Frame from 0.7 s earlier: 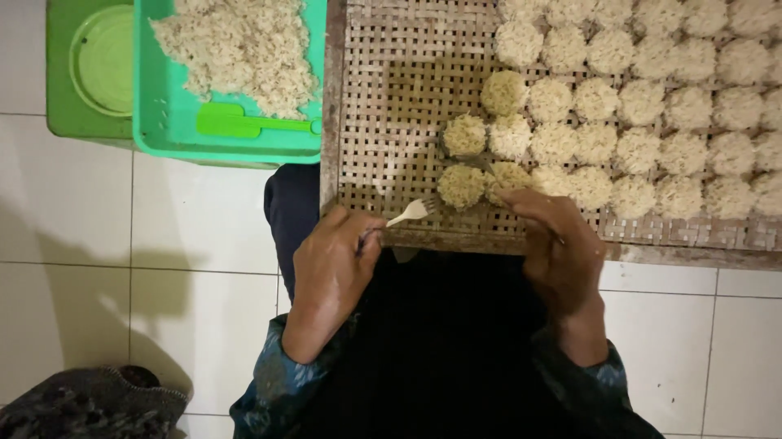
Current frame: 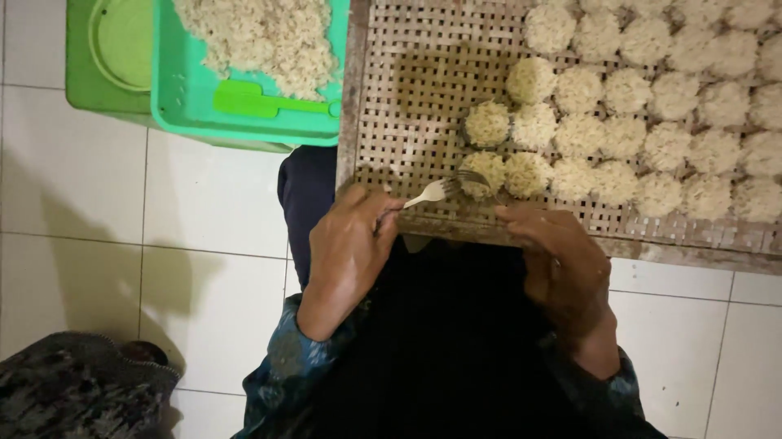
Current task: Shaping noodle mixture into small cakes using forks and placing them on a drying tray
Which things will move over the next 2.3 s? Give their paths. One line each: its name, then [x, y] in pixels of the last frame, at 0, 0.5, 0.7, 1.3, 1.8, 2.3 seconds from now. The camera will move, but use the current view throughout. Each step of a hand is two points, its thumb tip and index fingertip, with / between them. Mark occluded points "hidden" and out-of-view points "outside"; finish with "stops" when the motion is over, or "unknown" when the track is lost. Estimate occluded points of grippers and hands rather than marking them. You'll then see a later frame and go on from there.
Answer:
small pale fork: [426, 195] [431, 195] [431, 195] [434, 192] [431, 185] [462, 184]
dark metal fork: [484, 185] [530, 193] [530, 192] [545, 190] [585, 181] [490, 169]
left hand: [395, 217]/[401, 210] [394, 217]/[401, 204] [395, 216]/[404, 203] [399, 211]/[406, 199] [395, 214]/[404, 192] [427, 217]/[441, 193]
right hand: [524, 229]/[510, 228] [582, 235]/[580, 233] [579, 242]/[580, 232] [602, 247]/[598, 233] [633, 264]/[624, 248] [478, 257]/[477, 245]

